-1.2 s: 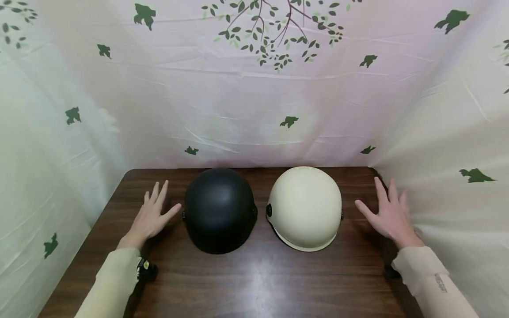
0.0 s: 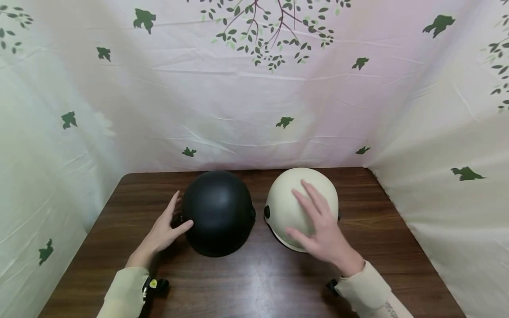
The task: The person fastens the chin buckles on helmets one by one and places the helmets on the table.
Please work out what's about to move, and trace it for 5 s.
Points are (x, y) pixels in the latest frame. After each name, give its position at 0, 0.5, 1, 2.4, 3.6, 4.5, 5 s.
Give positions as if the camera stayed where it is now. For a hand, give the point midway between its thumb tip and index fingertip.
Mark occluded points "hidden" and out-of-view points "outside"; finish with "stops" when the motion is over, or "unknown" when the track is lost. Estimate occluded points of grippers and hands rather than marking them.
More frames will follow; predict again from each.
black helmet: (218, 213) (218, 213) (217, 212) (216, 206) (215, 200) (216, 200) (221, 203)
left hand: (186, 206) (188, 210) (189, 207) (188, 199) (184, 191) (192, 187) (205, 186)
right hand: (295, 210) (248, 221) (241, 220) (240, 216) (246, 213) (244, 208) (244, 208)

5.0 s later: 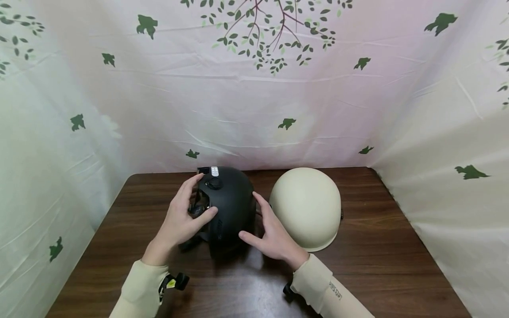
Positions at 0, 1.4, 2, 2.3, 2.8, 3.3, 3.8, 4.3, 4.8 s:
black helmet: (225, 208) (231, 218) (229, 217) (225, 215) (228, 216) (228, 219) (226, 224) (223, 232) (223, 228)
left hand: (210, 193) (214, 205) (191, 212) (190, 213) (192, 212) (192, 211) (191, 211) (186, 216) (177, 217)
right hand: (250, 213) (253, 210) (258, 209) (259, 209) (264, 208) (264, 210) (264, 212) (268, 208) (246, 207)

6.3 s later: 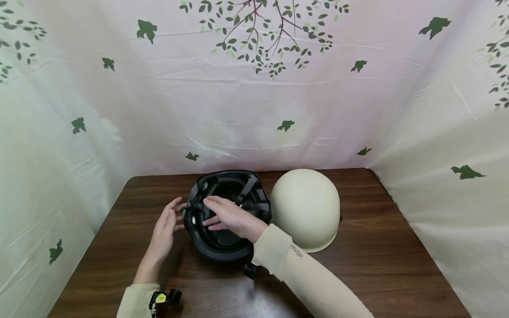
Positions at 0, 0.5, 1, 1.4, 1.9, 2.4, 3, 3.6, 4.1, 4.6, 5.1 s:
left hand: (178, 204) (176, 205) (176, 202) (179, 201) (186, 198) (190, 194) (194, 192) (201, 192) (206, 196) (206, 198) (210, 205)
right hand: (207, 200) (206, 207) (208, 208) (209, 208) (217, 207) (226, 204) (234, 214) (234, 216) (234, 210) (232, 209) (236, 206)

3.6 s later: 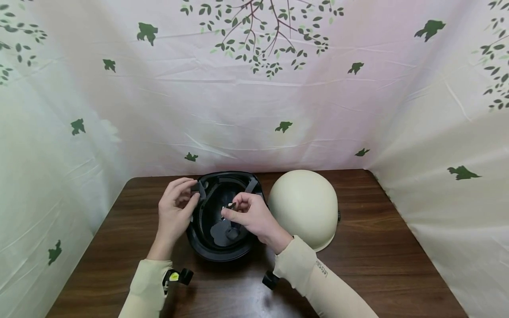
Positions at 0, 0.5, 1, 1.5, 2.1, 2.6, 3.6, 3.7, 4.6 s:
left hand: (198, 190) (204, 194) (203, 196) (208, 203) (211, 206) (212, 208) (215, 210) (214, 209) (219, 212)

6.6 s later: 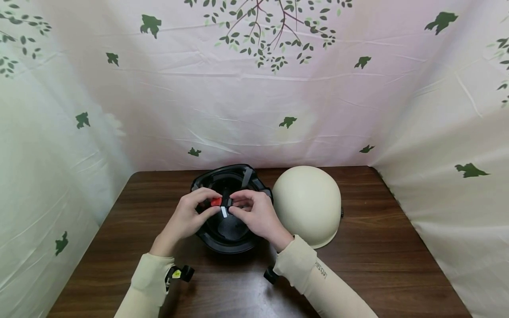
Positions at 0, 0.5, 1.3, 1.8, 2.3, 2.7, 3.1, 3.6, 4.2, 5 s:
left hand: (222, 205) (223, 207) (222, 207) (223, 207) (223, 208) (225, 207) (226, 208) (226, 208) (226, 210) (214, 212)
right hand: (232, 204) (231, 205) (232, 206) (232, 205) (233, 205) (231, 205) (230, 206) (229, 207) (230, 208) (244, 197)

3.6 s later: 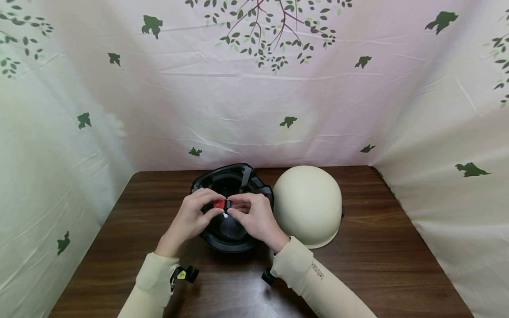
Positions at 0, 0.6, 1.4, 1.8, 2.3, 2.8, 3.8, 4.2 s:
left hand: (226, 207) (227, 210) (215, 211) (207, 215) (201, 216) (199, 216) (203, 216) (210, 217)
right hand: (230, 206) (231, 207) (245, 197) (257, 190) (268, 194) (267, 199) (259, 195) (258, 193)

